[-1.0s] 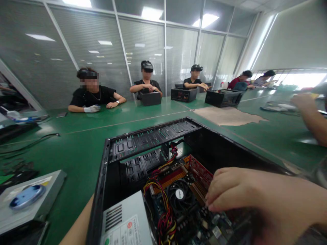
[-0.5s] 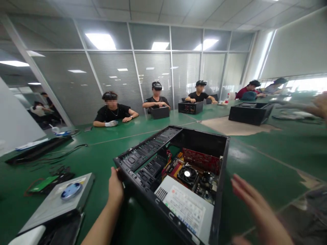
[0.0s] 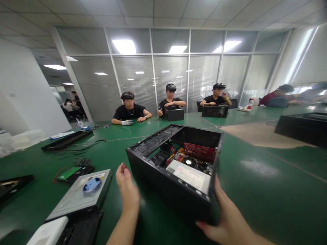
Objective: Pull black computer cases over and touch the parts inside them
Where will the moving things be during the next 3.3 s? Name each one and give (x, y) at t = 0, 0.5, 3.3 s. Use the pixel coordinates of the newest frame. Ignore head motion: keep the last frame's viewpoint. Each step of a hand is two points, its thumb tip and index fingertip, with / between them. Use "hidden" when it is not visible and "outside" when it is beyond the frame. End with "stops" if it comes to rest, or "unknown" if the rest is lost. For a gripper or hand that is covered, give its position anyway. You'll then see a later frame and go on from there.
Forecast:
black computer case with silver power supply: (176, 169) (179, 116) (179, 116)
black computer case with black-labelled power supply: (304, 129) (304, 129) (246, 134)
left hand: (126, 170)/(125, 164) (155, 174)/(155, 172) unknown
right hand: (200, 212)/(211, 171) (157, 164)/(158, 154) (212, 131)/(219, 129)

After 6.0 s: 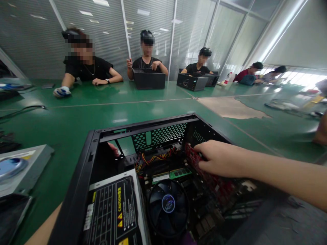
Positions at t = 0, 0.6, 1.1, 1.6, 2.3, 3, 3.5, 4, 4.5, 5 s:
black computer case with black-labelled power supply: (161, 187) hidden (158, 165) (99, 124) (57, 32) stops
black computer case with perforated panel: hidden (261, 86) (261, 86) (261, 86) (261, 86) (261, 86) (261, 86) (261, 86) (261, 86) (209, 109)
right hand: (201, 161)/(198, 161) outside/(193, 230) (218, 192)/(215, 153) (147, 159)/(160, 124) (163, 150)/(163, 151) (173, 138)/(175, 142) (173, 150)/(166, 140) (177, 145)/(170, 135) (174, 142)/(173, 132) (238, 111)/(232, 114)

